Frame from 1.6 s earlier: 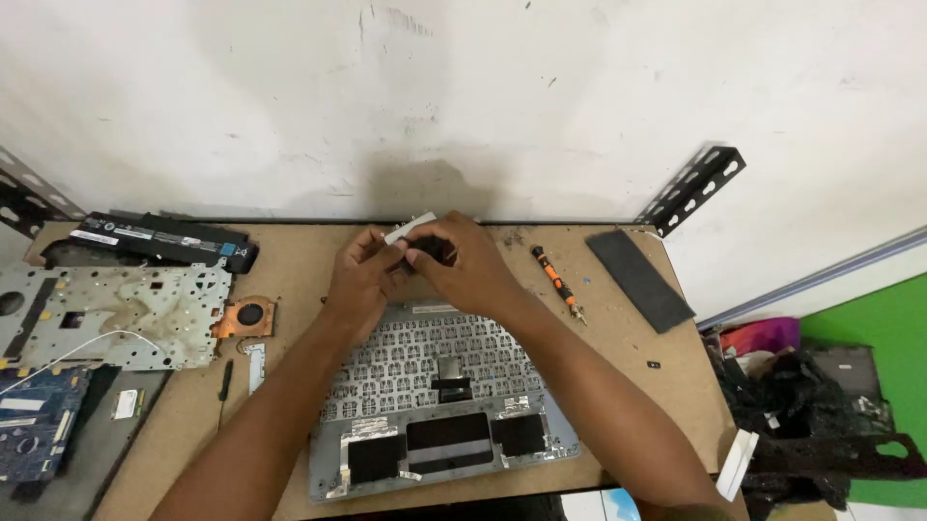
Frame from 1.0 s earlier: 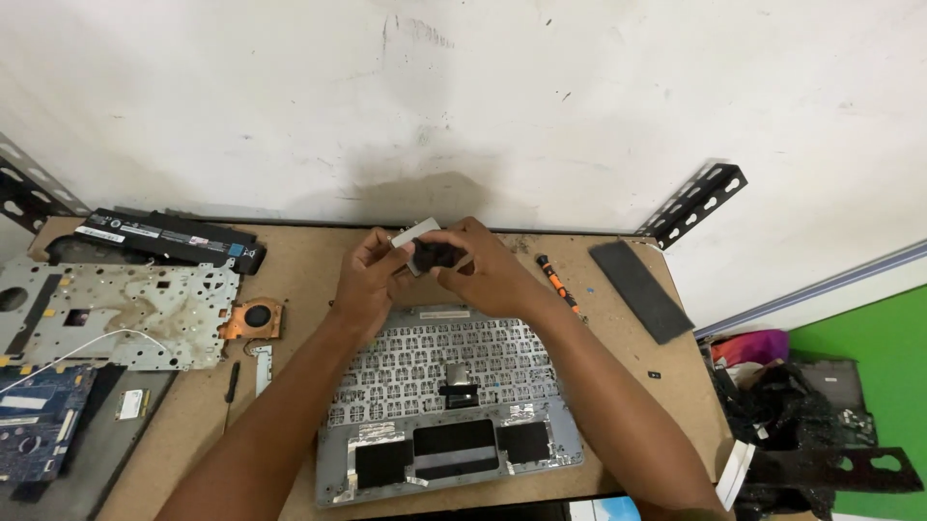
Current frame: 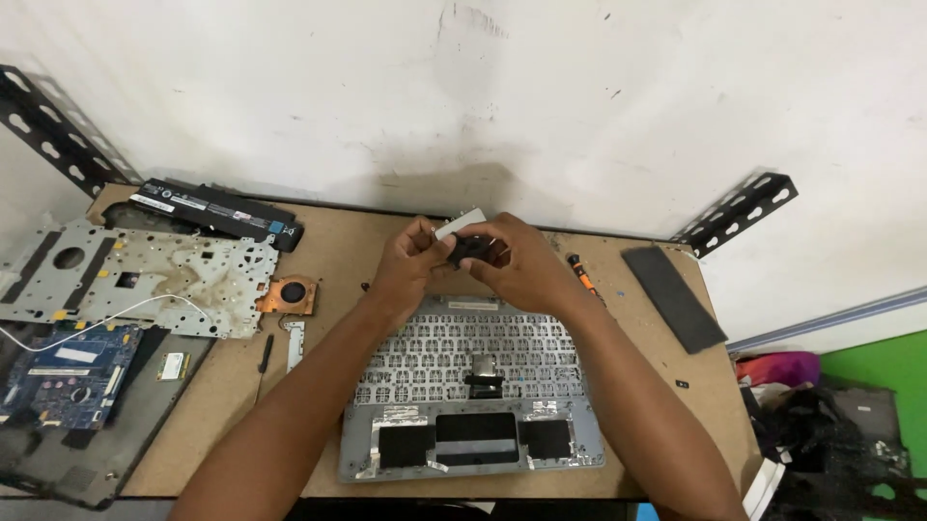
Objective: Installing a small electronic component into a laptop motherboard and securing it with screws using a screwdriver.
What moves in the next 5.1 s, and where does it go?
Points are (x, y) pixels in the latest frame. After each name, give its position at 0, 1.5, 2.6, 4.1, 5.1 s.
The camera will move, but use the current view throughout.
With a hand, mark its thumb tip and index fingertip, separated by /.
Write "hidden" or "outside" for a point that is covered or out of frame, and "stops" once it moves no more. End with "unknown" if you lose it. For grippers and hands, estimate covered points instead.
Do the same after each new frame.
silver touchpad with green circuit board: (459, 227) (462, 238) (478, 250) (470, 253) (473, 255)
small black cloth: (472, 249) (491, 233) (529, 208) (499, 224) (500, 221)
left hand: (456, 235)/(443, 243) (461, 249)/(441, 244) (465, 255)/(447, 247) (461, 254)/(469, 244) (466, 253)/(471, 251)
right hand: (466, 264)/(460, 232) (484, 241)/(485, 216) (524, 213)/(527, 194) (489, 232)/(484, 212) (490, 222)/(483, 197)

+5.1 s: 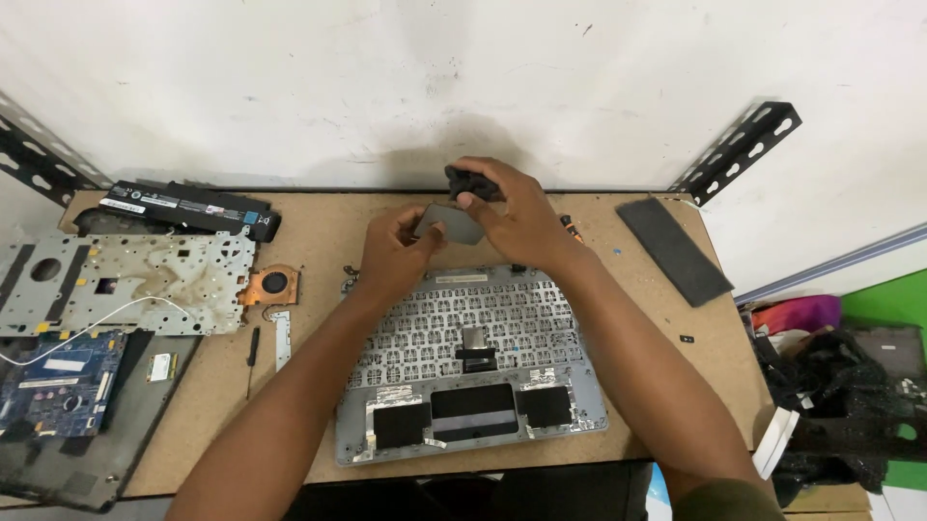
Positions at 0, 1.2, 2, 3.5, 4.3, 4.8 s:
silver touchpad with green circuit board: (449, 224) (436, 224) (445, 221) (437, 217) (424, 212) (443, 217)
small black cloth: (471, 184) (442, 209) (466, 189) (456, 199) (443, 199) (462, 204)
left hand: (443, 223)/(450, 221) (444, 228)/(451, 230) (437, 225)/(445, 215) (436, 214)/(443, 208) (423, 207)/(429, 196) (434, 217)/(440, 209)
right hand: (460, 186)/(451, 160) (441, 218)/(423, 186) (461, 190)/(443, 161) (459, 202)/(452, 166) (458, 210)/(438, 182) (462, 214)/(448, 202)

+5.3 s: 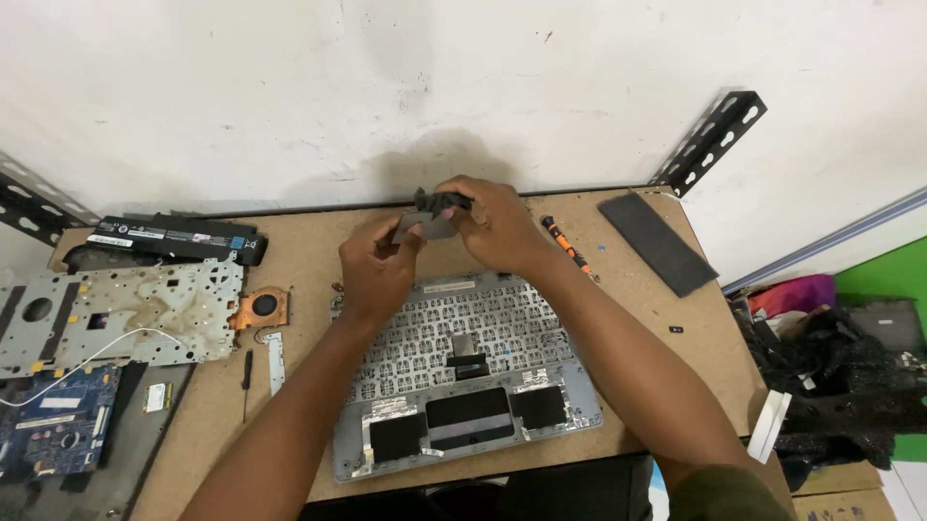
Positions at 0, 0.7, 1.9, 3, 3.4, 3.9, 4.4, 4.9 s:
small black cloth: (442, 201) (439, 209) (436, 209) (447, 194) (450, 186) (451, 206) (468, 174) (443, 207)
left hand: (412, 226)/(416, 218) (418, 228)/(423, 222) (421, 227)/(425, 223) (418, 224)/(419, 226) (403, 223)/(407, 224) (403, 224)/(413, 222) (396, 220)/(396, 217) (403, 226)/(399, 211)
right hand: (450, 201)/(426, 192) (444, 213)/(427, 205) (444, 210)/(425, 201) (458, 193)/(438, 183) (460, 192)/(440, 171) (452, 209)/(433, 197) (473, 177)/(450, 155) (446, 216)/(438, 193)

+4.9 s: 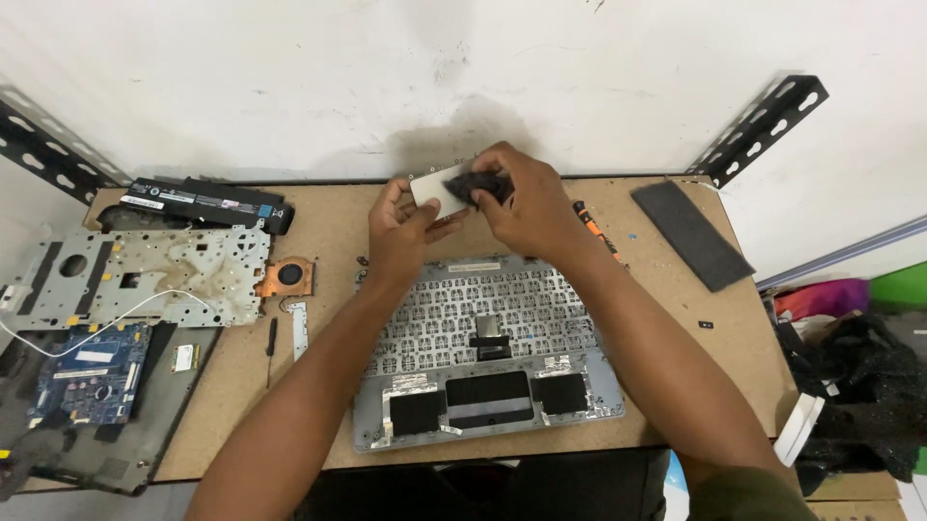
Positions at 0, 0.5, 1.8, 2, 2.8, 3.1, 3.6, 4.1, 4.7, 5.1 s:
small black cloth: (478, 185) (447, 204) (444, 201) (476, 179) (473, 194) (476, 186) (455, 205) (457, 206) (470, 194) (480, 183)
left hand: (434, 203)/(431, 188) (424, 193)/(431, 186) (421, 189)/(443, 182) (427, 189)/(448, 180) (416, 193)/(442, 190) (419, 188)/(443, 183) (435, 192)/(454, 191) (434, 188)/(453, 197) (422, 190)/(445, 192) (425, 187)/(449, 189)
right hand: (480, 196)/(473, 171) (458, 204)/(448, 195) (442, 211)/(448, 208) (473, 187)/(479, 185) (461, 207)/(468, 198) (469, 194)/(462, 168) (451, 213)/(441, 187) (448, 210)/(444, 192) (462, 198)/(463, 182) (474, 185)/(478, 173)

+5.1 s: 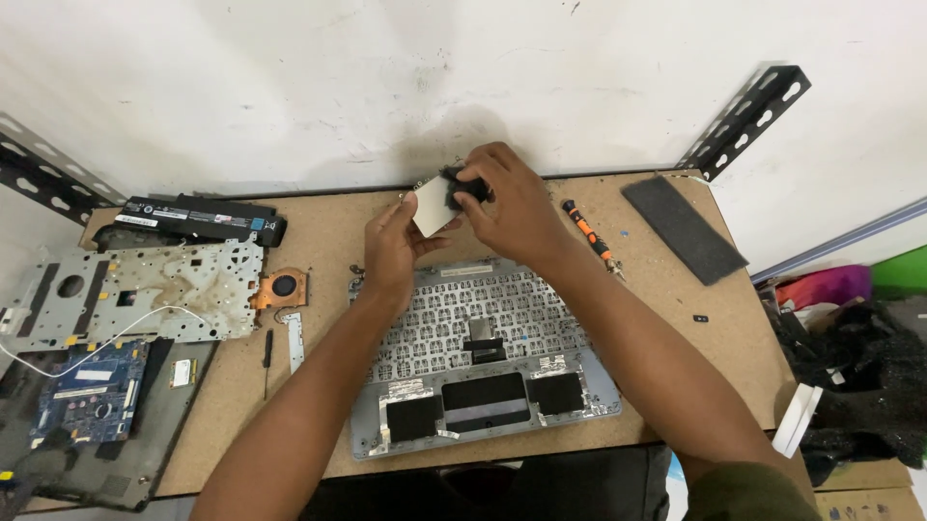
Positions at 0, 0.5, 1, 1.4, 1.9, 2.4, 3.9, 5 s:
silver touchpad with green circuit board: (440, 201) (442, 203) (445, 202) (446, 192) (445, 204) (429, 218) (446, 207) (448, 208)
small black cloth: (466, 187) (456, 195) (479, 182) (445, 218) (477, 192) (446, 217) (483, 190) (486, 191)
left hand: (412, 193)/(437, 194) (412, 195)/(435, 203) (406, 193)/(436, 202) (409, 194)/(440, 200) (411, 194)/(442, 201) (412, 204)/(415, 185) (436, 198)/(434, 221) (437, 200)/(438, 221)
right hand: (460, 189)/(463, 177) (451, 198)/(450, 191) (474, 183)/(465, 165) (433, 225)/(430, 214) (466, 194)/(464, 182) (447, 247)/(428, 202) (464, 198)/(443, 180) (466, 199)/(446, 183)

